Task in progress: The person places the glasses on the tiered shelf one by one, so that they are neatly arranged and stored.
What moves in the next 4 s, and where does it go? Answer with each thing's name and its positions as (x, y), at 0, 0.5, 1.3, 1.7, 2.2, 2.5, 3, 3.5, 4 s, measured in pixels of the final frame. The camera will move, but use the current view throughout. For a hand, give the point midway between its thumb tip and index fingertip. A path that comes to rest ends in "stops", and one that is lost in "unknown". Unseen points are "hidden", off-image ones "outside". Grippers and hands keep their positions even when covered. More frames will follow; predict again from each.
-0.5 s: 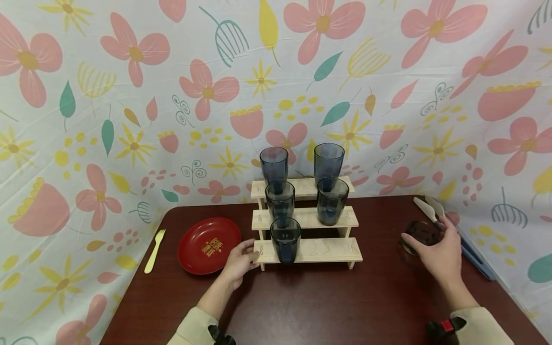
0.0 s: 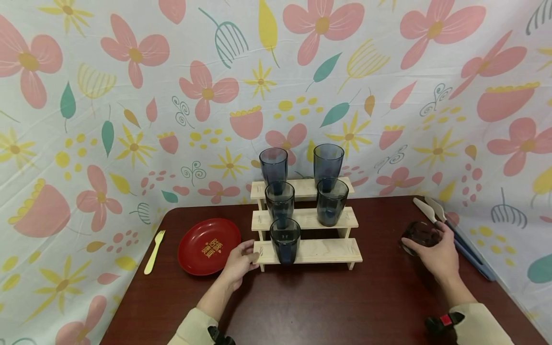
dark smoky-gray glass: (420, 238) (420, 238) (421, 238) (418, 239) (396, 237) (377, 240) (350, 243) (340, 244) (338, 245)
right hand: (432, 230) (432, 233) (430, 234) (424, 234) (402, 232) (380, 234) (353, 239) (343, 240) (342, 240)

